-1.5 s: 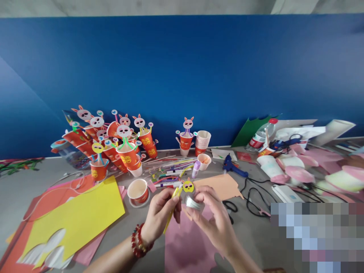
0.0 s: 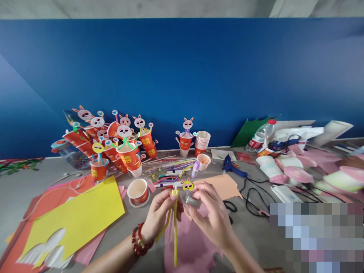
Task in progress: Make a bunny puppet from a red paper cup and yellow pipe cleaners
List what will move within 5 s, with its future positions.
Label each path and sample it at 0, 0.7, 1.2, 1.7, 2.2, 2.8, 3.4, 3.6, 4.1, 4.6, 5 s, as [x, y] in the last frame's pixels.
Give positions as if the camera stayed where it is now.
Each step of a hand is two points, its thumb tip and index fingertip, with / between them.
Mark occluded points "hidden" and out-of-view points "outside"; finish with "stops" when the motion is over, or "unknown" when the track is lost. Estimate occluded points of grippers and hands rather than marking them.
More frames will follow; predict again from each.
yellow pipe cleaner bundle: [174, 209] [172, 207] [169, 207] [172, 206] [176, 206] [181, 209] [181, 210] [179, 211] [181, 213] [173, 194] [170, 202]
clear tape roll: [191, 199] [189, 197] [183, 194] [185, 189] [188, 187] [192, 189] [193, 190] [192, 190] [197, 201] [199, 198] [196, 197]
black-handled scissors: [229, 206] [229, 206] [221, 204] [221, 205] [204, 228] [195, 217] [195, 219] [193, 219] [207, 201] [210, 201] [204, 207]
left hand: [177, 194]/[179, 205] [179, 197]/[177, 205] [173, 194]/[172, 199] [171, 191]/[170, 192] [176, 193]/[174, 192] [180, 199]/[178, 199] [181, 199]/[177, 199] [179, 199]/[178, 198] [183, 204]/[180, 206] [172, 194]/[172, 197] [180, 202]/[175, 204]
right hand: [191, 202]/[194, 205] [189, 201]/[189, 200] [223, 209]/[223, 205] [230, 212]/[231, 214] [200, 235]/[208, 237] [194, 227]/[198, 232] [191, 227]/[200, 231] [190, 231]/[198, 232] [203, 205]/[203, 193] [201, 205]/[203, 195] [206, 213]/[202, 198]

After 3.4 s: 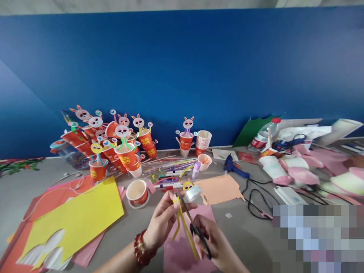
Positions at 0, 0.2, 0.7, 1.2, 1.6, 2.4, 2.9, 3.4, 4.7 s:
yellow pipe cleaner bundle: [180, 214] [178, 214] [180, 217] [171, 197] [169, 205] [170, 215] [179, 234] [173, 229] [171, 215]
clear tape roll: [192, 193] [191, 193] [197, 204] [199, 201] [196, 200] [195, 203] [194, 208] [199, 211] [216, 188]
black-handled scissors: [193, 226] [192, 226] [207, 206] [210, 206] [204, 212] [202, 219] [203, 217] [218, 214] hidden
left hand: [179, 203]/[177, 202] [178, 202]/[177, 201] [182, 208]/[179, 209] [171, 197]/[171, 200] [179, 205]/[173, 207] [179, 209]/[178, 212] [182, 221]/[189, 211] [181, 223]/[180, 202] [185, 217]/[185, 199]
right hand: [190, 232]/[200, 235] [189, 235]/[198, 236] [203, 209]/[203, 195] [201, 208]/[203, 198] [206, 216]/[202, 201] [205, 217]/[202, 206] [201, 216]/[202, 204] [203, 216]/[205, 206] unknown

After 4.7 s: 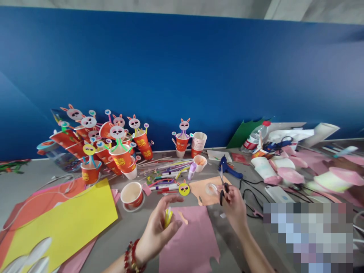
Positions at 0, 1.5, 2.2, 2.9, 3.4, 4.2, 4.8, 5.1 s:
yellow pipe cleaner bundle: [168, 218] [178, 220] [176, 218] [176, 219] [179, 220] [178, 221] [176, 220] [179, 220]
black-handled scissors: hidden [191, 206] [198, 199] [210, 216] [220, 221] stops
left hand: [181, 219]/[181, 200] [178, 213]/[179, 218] [176, 208]/[178, 211] [177, 208]/[176, 209] [182, 215]/[178, 215] [181, 212]/[177, 214] [181, 211]/[175, 219] [182, 212]/[177, 217]

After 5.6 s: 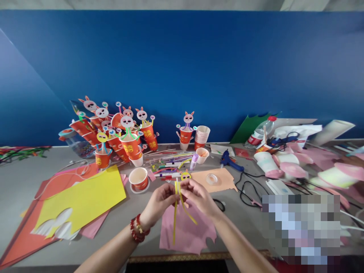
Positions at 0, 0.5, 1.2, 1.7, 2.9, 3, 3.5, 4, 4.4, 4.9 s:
yellow pipe cleaner bundle: [178, 196] [176, 203] [179, 201] [178, 201] [175, 203] [175, 202] [170, 194] [173, 188] [170, 192] [170, 193]
left hand: [182, 195]/[177, 196] [179, 198]/[176, 202] [181, 198]/[177, 200] [179, 199]/[177, 201] [177, 189]/[174, 193] [177, 189]/[175, 191] [171, 179]/[168, 182] [172, 184]/[180, 189] [173, 186]/[174, 187] [174, 188]/[178, 192]
right hand: [182, 189]/[180, 188] [182, 195]/[184, 198] [181, 196]/[184, 199] [180, 195]/[185, 199] [178, 196]/[182, 201] [177, 195]/[182, 200] [176, 201]/[178, 211] [173, 197]/[177, 208] [171, 200]/[177, 209] [172, 201]/[174, 211]

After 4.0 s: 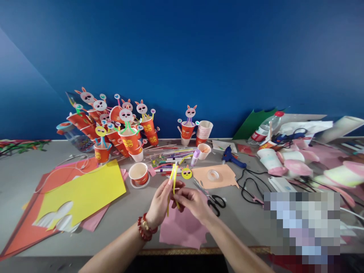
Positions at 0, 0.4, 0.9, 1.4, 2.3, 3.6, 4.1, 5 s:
yellow pipe cleaner bundle: [173, 184] [171, 188] [170, 189] [166, 199] [174, 201] [169, 193] [170, 193] [169, 199]
black-handled scissors: [210, 198] [210, 198] [210, 198] [210, 198] [210, 198] [202, 204] [197, 204] [197, 202]
left hand: [173, 180]/[181, 186] [174, 182]/[175, 183] [175, 184]/[178, 188] [162, 183]/[156, 164] [181, 191]/[182, 200] [175, 183]/[180, 191] [175, 185]/[181, 191] [180, 190]/[182, 197]
right hand: [174, 194]/[177, 204] [172, 196]/[177, 205] [172, 197]/[174, 207] [181, 206]/[182, 211] [177, 184]/[180, 189] [200, 212]/[206, 209] [199, 215]/[203, 210] [194, 216]/[202, 206]

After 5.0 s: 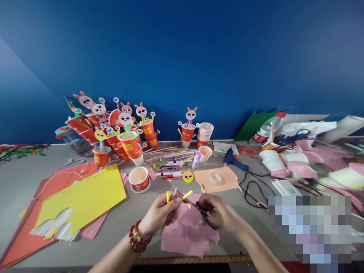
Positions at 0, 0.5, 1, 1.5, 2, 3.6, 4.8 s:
yellow pipe cleaner bundle: [170, 206] [169, 205] [169, 204] [168, 205] [168, 206] [176, 194] [183, 184]
black-handled scissors: [200, 209] [200, 209] [197, 211] [200, 209] [213, 209] [225, 212] [225, 212]
left hand: [181, 196]/[183, 202] [181, 196]/[186, 204] [180, 195]/[185, 202] [178, 194]/[184, 202] [179, 196]/[179, 200] [179, 191]/[174, 195] [141, 182]/[131, 165]
right hand: [196, 222]/[204, 211] [193, 223]/[206, 212] [196, 225]/[204, 214] [194, 216]/[207, 214] [219, 217]/[217, 213] [176, 187]/[178, 190] [182, 178]/[182, 178]

